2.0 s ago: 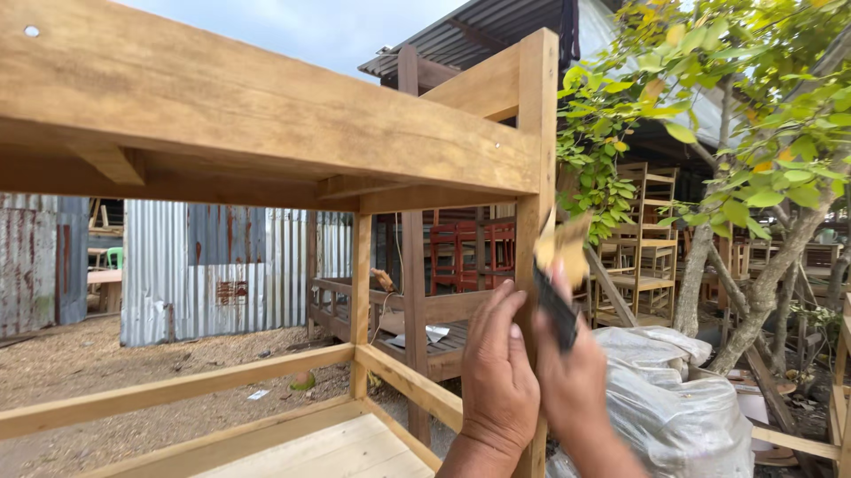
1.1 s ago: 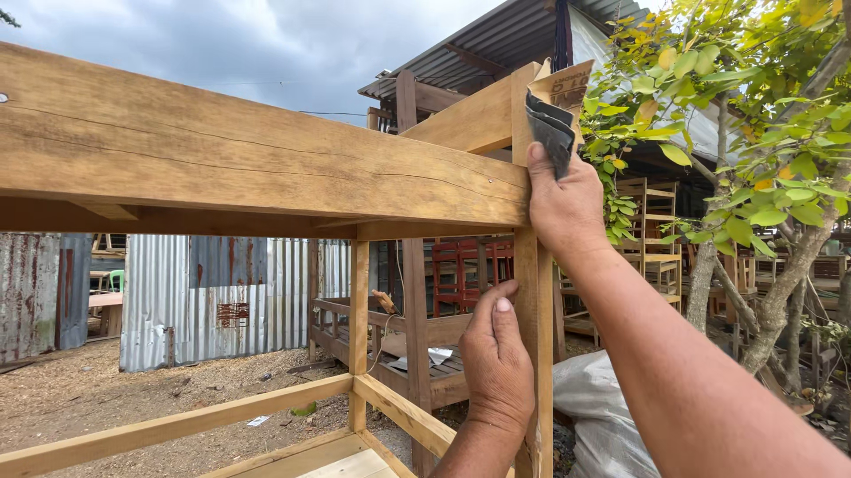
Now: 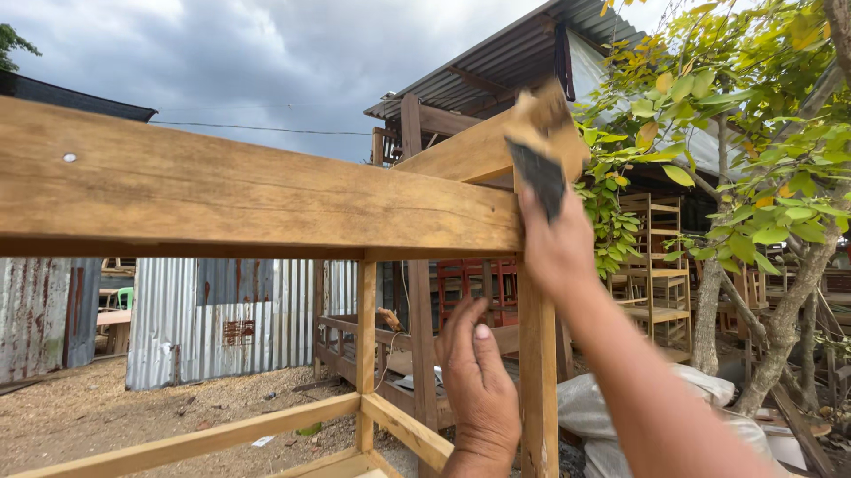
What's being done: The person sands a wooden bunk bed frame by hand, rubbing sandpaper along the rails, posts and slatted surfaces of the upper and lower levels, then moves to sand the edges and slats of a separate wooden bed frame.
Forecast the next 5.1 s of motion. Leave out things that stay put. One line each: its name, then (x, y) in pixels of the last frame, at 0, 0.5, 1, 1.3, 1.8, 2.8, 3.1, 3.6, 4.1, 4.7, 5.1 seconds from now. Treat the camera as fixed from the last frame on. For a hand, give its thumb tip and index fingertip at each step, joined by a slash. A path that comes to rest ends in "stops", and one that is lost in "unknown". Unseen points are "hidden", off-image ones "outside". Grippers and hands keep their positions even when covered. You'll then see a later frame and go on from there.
folded tan and black sandpaper: (545, 143) (556, 285) (559, 309) (557, 428) (557, 416) (566, 388) (536, 398) (536, 386) (531, 338) (525, 440) (522, 443)
left hand: (480, 326)/(485, 304) (471, 350)/(481, 333) (467, 386)/(480, 367) (471, 400)/(487, 383) (471, 397)/(486, 378) (452, 407)/(465, 389) (460, 391)/(473, 370) (449, 392)/(462, 372) (451, 401)/(461, 382) (439, 466)/(444, 439) outside/(479, 449)
right hand: (527, 190)/(530, 174) (535, 342)/(552, 302) (543, 373)/(562, 332) (537, 450)/(548, 412) (539, 458)/(548, 417) (547, 450)/(548, 388) (568, 461)/(528, 405) (552, 446)/(525, 401) (547, 406)/(518, 351) outside/(511, 441) outside/(522, 458)

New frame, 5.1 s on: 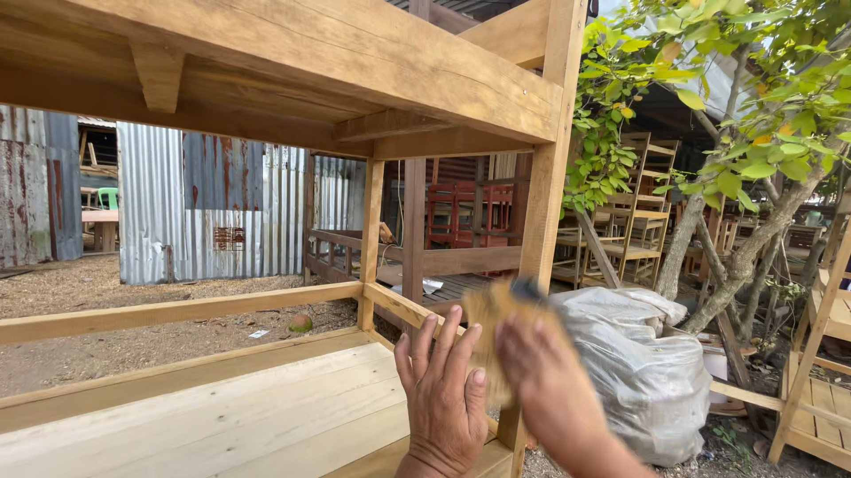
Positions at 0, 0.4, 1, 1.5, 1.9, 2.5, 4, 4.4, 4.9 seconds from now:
folded tan and black sandpaper: (507, 332) (518, 319) (513, 385) (519, 380) (508, 366) (529, 331) (511, 380) (504, 377) (503, 374)
left hand: (476, 365)/(473, 327) (469, 375)/(470, 336) (481, 381)/(483, 342) (503, 391)/(492, 343) (517, 403)/(495, 345) (528, 361)/(506, 298) (489, 367)/(481, 363) (475, 360)/(470, 367) (458, 368)/(469, 342)
right hand: (523, 386)/(505, 344) (537, 374)/(503, 339) (518, 442)/(491, 406) (516, 450)/(504, 422) (516, 435)/(489, 391) (530, 392)/(504, 362) (518, 425)/(481, 384) (522, 411)/(482, 373) (533, 402)/(492, 368)

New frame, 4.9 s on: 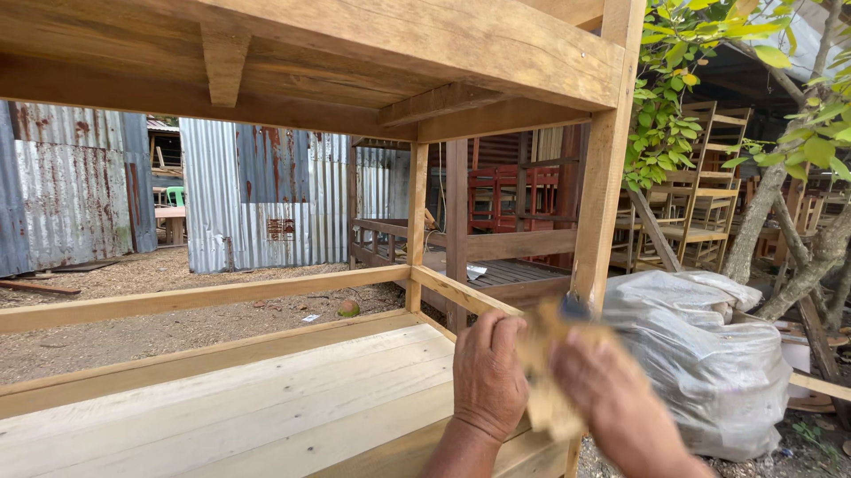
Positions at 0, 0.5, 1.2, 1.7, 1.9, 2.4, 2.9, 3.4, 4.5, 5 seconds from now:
folded tan and black sandpaper: (557, 356) (560, 357) (582, 378) (579, 477) (587, 412) (592, 442) (592, 468) (582, 458) outside outside
left hand: (510, 348)/(521, 323) (514, 340)/(519, 324) (526, 342)/(530, 328) (548, 385)/(555, 368) (570, 415)/(565, 403) (583, 447)/(580, 425) outside/(578, 469) outside/(574, 455) (566, 461)/(560, 445) (566, 463)/(562, 442)
right hand: (590, 385)/(546, 350) (599, 387)/(549, 350) (573, 425)/(581, 395) (564, 444)/(558, 442) (560, 446)/(549, 456) (540, 467)/(538, 466) outside outside outside outside

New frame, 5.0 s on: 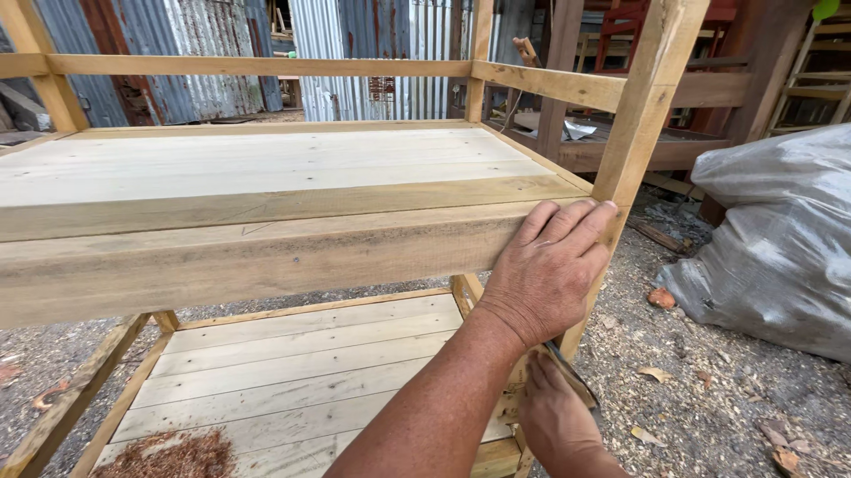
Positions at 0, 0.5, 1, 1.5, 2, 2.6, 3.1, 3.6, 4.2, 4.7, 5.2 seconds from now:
folded tan and black sandpaper: (558, 369) (549, 365) (527, 382) (521, 392) (523, 424) (572, 371) (582, 361) (557, 370) (540, 376) (566, 338) (545, 357)
left hand: (599, 264)/(603, 246) (592, 267)/(597, 253) (588, 267)/(594, 252) (594, 261)/(593, 247) (611, 257)/(599, 245) (615, 243)/(600, 236) (611, 243)/(598, 236) (612, 247)/(599, 243) (613, 245)/(598, 242) (610, 244)/(593, 236) (593, 253)/(576, 249)
right hand: (523, 393)/(526, 363) (522, 399)/(524, 362) (526, 425)/(528, 390) (519, 442)/(521, 406) (522, 468)/(518, 434) (544, 407)/(507, 357) (549, 384)/(535, 349) (547, 406)/(521, 370) (558, 378)/(535, 342) (570, 344)/(558, 323) (539, 394)/(526, 377)

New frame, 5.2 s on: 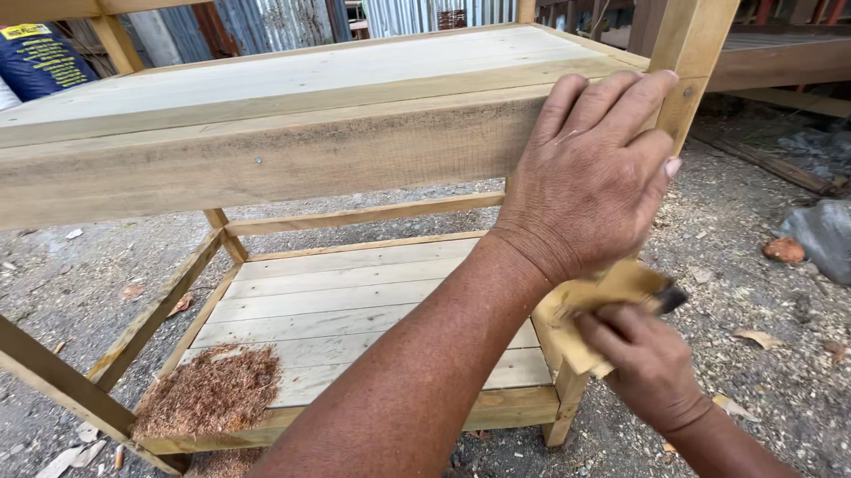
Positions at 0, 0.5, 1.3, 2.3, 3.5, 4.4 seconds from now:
folded tan and black sandpaper: (605, 305) (604, 304) (604, 346) (631, 359) (633, 439) (635, 429)
left hand: (664, 166)/(642, 164) (653, 169)/(648, 143) (551, 341)/(558, 287) (673, 209)/(639, 175) (671, 141)/(636, 116) (670, 151)/(640, 130)
right hand: (595, 345)/(580, 326) (581, 350)/(576, 323) (580, 392)/(572, 360) (589, 398)/(591, 368) (586, 394)/(595, 381) (603, 390)/(605, 382)

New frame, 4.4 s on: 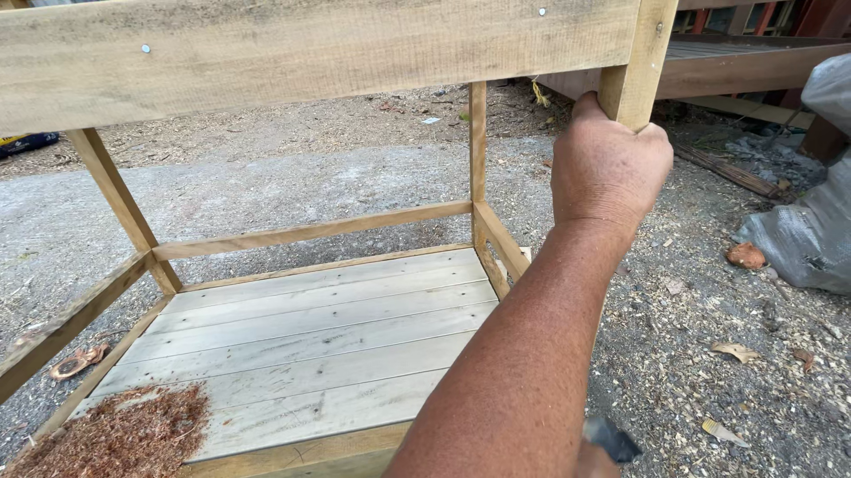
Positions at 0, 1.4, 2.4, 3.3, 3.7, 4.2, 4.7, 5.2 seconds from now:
folded tan and black sandpaper: (609, 439) (620, 412) (605, 443) (646, 365) (656, 350) (685, 245) (712, 112) (341, 63)
left hand: (647, 135)/(612, 114) (661, 113)/(646, 117) (673, 81)/(640, 91) (668, 110)/(626, 87) (668, 184)/(627, 151) (629, 206)/(568, 179) (489, 206)/(488, 227) (7, 33)/(53, 63)
right hand: (574, 399)/(576, 390) (579, 419)/(574, 416) (576, 425)/(565, 425) (587, 359)/(576, 361) (594, 330)/(582, 334) (640, 244)/(638, 246) (664, 98)/(693, 88) (267, 95)/(290, 109)

